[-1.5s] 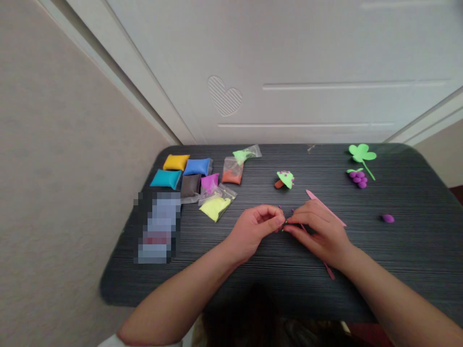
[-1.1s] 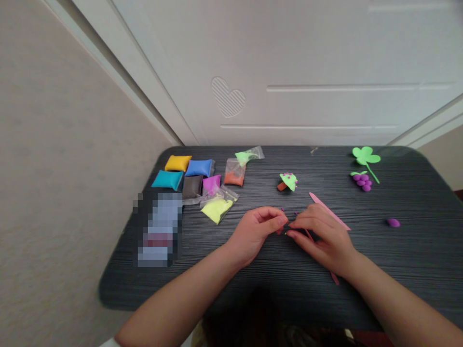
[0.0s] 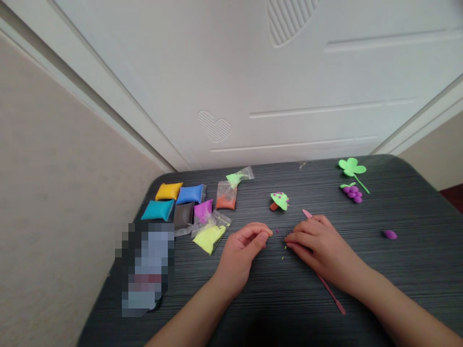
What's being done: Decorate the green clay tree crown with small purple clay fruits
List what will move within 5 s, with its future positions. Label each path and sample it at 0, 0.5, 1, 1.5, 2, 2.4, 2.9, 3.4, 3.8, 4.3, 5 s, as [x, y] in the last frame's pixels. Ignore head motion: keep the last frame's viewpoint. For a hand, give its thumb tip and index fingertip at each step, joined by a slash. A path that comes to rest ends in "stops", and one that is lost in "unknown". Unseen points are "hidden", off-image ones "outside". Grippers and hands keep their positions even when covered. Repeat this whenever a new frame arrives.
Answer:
left hand: [268, 235]/[273, 235] [274, 241]/[271, 244] [277, 244]/[279, 247] [284, 258]/[283, 258] [283, 264]/[282, 262] [271, 238]/[278, 255] [271, 240]/[279, 252] [272, 238]/[278, 250] [272, 233]/[279, 244] stops
right hand: [293, 245]/[287, 245] [295, 243]/[288, 242] [299, 234]/[293, 233] [284, 258]/[279, 254] [285, 258]/[282, 263] [307, 236]/[304, 235] [311, 244]/[315, 250] [322, 243]/[314, 239] [326, 254]/[312, 241] [323, 257]/[311, 244] [324, 262]/[313, 250]

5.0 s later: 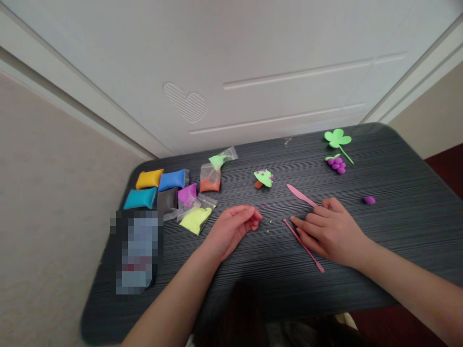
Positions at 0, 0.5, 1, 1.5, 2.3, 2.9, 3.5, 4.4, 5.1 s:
pink plastic clay knife: [306, 199] [306, 199] [306, 199] [306, 199] [303, 200] [302, 220] [301, 222] [299, 219] [298, 217]
right hand: [303, 230]/[294, 221] [303, 226]/[293, 216] [300, 217]/[296, 215] [300, 216]/[295, 213] [309, 202]/[306, 199] [310, 228]/[297, 206] [307, 229]/[293, 210] [304, 226]/[294, 209] [304, 224]/[292, 209]

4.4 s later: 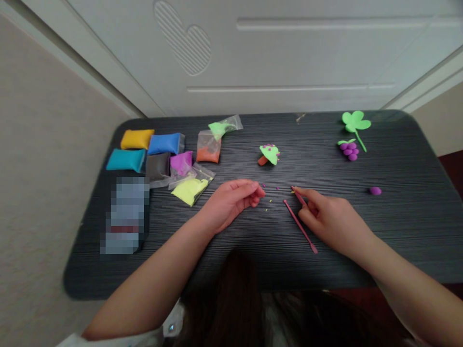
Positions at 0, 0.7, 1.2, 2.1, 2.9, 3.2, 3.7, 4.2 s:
pink plastic clay knife: [302, 202] [301, 200] [318, 183] [318, 179] stops
left hand: [258, 186]/[264, 195] [258, 187]/[264, 195] [259, 187]/[263, 195] [259, 187]/[264, 196] [259, 187]/[264, 195] [259, 186]/[264, 196] [259, 187]/[264, 196] [275, 198]/[278, 194]
right hand: [305, 210]/[296, 193] [305, 208]/[295, 192] [319, 190]/[313, 173] [301, 195]/[299, 195] [336, 181]/[333, 189] [340, 180]/[339, 189] [343, 181]/[342, 191] [338, 187]/[337, 196]

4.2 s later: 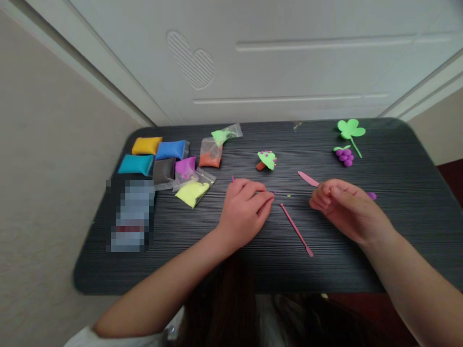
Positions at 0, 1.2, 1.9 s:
tiny purple clay ball: [274, 193] hidden [366, 111]
left hand: [270, 200]/[274, 196] [277, 193]/[278, 193] [349, 123]/[363, 116]
right hand: [328, 189]/[327, 197] [330, 190]/[326, 196] [389, 123]/[373, 130]

